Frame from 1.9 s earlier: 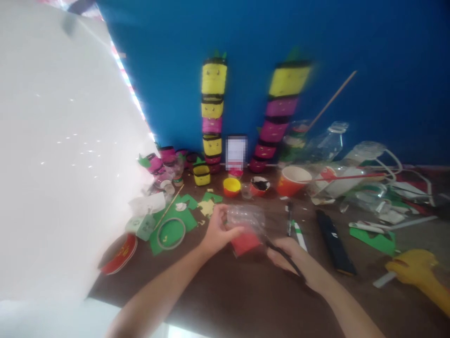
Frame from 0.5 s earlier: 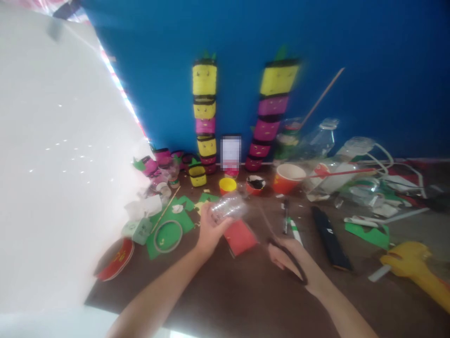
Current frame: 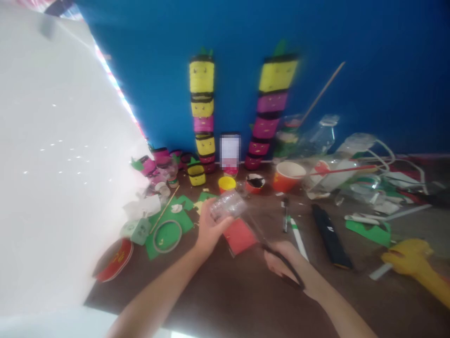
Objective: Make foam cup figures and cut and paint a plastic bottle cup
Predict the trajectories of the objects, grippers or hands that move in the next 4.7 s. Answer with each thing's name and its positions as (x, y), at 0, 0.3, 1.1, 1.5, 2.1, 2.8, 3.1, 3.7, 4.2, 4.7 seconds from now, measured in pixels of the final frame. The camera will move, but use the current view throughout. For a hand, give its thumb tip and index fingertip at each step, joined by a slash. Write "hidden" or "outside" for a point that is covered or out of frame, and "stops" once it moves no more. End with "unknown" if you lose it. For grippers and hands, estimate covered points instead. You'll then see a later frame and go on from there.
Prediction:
clear plastic bottle cup: (227, 207) (228, 207) (229, 206) (232, 206) (231, 208) (236, 212) (239, 216) stops
black-handled scissors: (266, 246) (268, 247) (275, 241) (276, 239) (271, 245) (269, 247) (269, 247) (269, 245) (270, 246) (272, 248)
left hand: (231, 218)/(217, 200) (232, 219)/(217, 200) (232, 219)/(217, 200) (234, 222)/(221, 202) (233, 217)/(222, 202) (237, 223)/(227, 205) (242, 229)/(231, 209) (242, 228)/(229, 208) (244, 230)/(230, 210) (244, 232)/(231, 210)
right hand: (261, 252)/(271, 264) (263, 252)/(273, 268) (275, 230)/(284, 266) (276, 228)/(286, 265) (267, 244)/(274, 267) (256, 252)/(263, 259) (256, 250)/(264, 259) (256, 251)/(264, 259) (257, 251)/(262, 262) (258, 253)/(264, 264)

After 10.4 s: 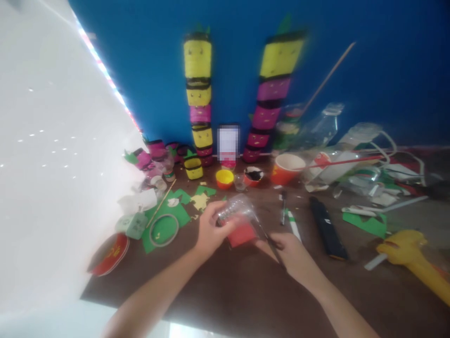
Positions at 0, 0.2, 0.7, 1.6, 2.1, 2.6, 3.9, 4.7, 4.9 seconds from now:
clear plastic bottle cup: (236, 211) (236, 210) (237, 212) (237, 213) (236, 212) (239, 215) (240, 215) (244, 217) (239, 215)
black-handled scissors: (269, 240) (269, 240) (271, 240) (270, 240) (269, 240) (270, 239) (273, 239) (276, 235) (280, 230)
left hand: (236, 220)/(227, 205) (236, 220)/(227, 205) (237, 219)/(228, 204) (237, 223)/(229, 205) (236, 223)/(228, 204) (240, 229)/(233, 209) (238, 230)/(238, 214) (242, 236)/(247, 228) (239, 229)/(235, 210)
right hand: (254, 244)/(263, 254) (254, 245)/(263, 255) (256, 241)/(273, 259) (257, 242)/(265, 255) (254, 244)/(271, 258) (257, 242)/(264, 253) (259, 240)/(280, 255) (263, 237)/(282, 253) (268, 230)/(284, 251)

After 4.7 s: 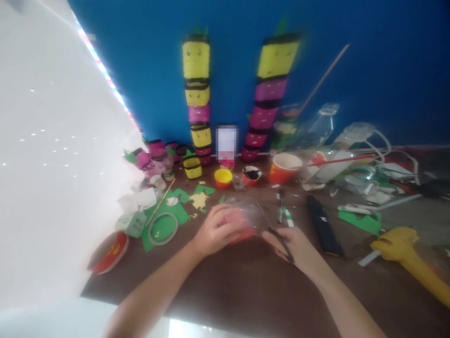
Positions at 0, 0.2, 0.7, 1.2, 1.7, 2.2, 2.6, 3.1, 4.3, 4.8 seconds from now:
clear plastic bottle cup: (241, 215) (237, 213) (221, 200) (219, 198) (219, 199) (222, 200) (219, 195) (223, 201) (228, 204) (229, 205)
black-handled scissors: (273, 232) (277, 227) (276, 228) (268, 229) (288, 221) (445, 238) (262, 222) (258, 229) stops
left hand: (239, 234)/(245, 225) (237, 227)/(232, 207) (206, 193)/(217, 191) (204, 192)/(216, 191) (205, 193)/(216, 191) (206, 194)/(221, 193) (203, 194)/(214, 188) (224, 211)/(215, 191) (230, 220)/(221, 196) (229, 219)/(222, 196)
right hand: (260, 234)/(279, 250) (265, 227)/(281, 247) (258, 230)/(261, 225) (254, 232)/(259, 236) (262, 223)/(273, 233) outside/(401, 247) (244, 223)/(267, 239) (243, 227)/(258, 248) (246, 232)/(260, 244) (247, 231)/(261, 244)

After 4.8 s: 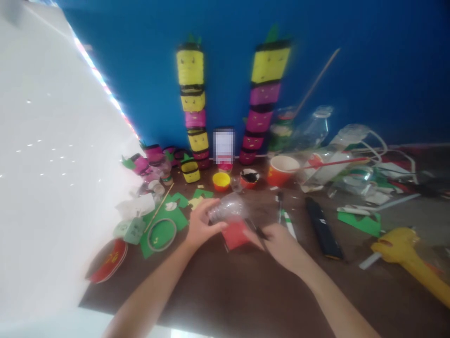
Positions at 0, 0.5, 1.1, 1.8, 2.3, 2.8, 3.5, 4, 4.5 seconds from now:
clear plastic bottle cup: (227, 209) (226, 208) (228, 210) (231, 215) (233, 217) (230, 219) (231, 225) (231, 227) (228, 221)
left hand: (227, 224)/(220, 201) (224, 219)/(219, 201) (223, 219)/(222, 203) (220, 214)/(226, 209) (219, 214)/(229, 215) (215, 205)/(235, 218) (219, 207)/(236, 221) stops
right hand: (246, 236)/(260, 248) (246, 234)/(258, 246) (247, 237)/(266, 249) (249, 238)/(268, 250) (251, 242)/(273, 253) (251, 241)/(271, 253) (248, 243)/(269, 252) stops

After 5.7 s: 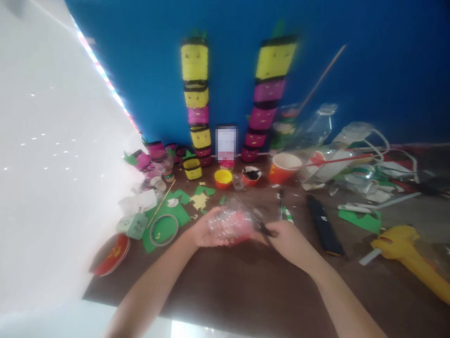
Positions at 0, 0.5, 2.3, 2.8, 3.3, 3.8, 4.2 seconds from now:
clear plastic bottle cup: (231, 223) (214, 194) (232, 211) (232, 210) (231, 212) (231, 215) (230, 217)
black-handled scissors: (262, 228) (274, 219) hidden (261, 227) stops
left hand: (222, 206)/(241, 222) (201, 192)/(213, 189) (220, 208)/(227, 201) (217, 203)/(229, 203) (217, 201)/(234, 208) (219, 201)/(236, 213) (219, 203)/(235, 214)
right hand: (250, 235)/(268, 245) (259, 214)/(271, 236) unknown

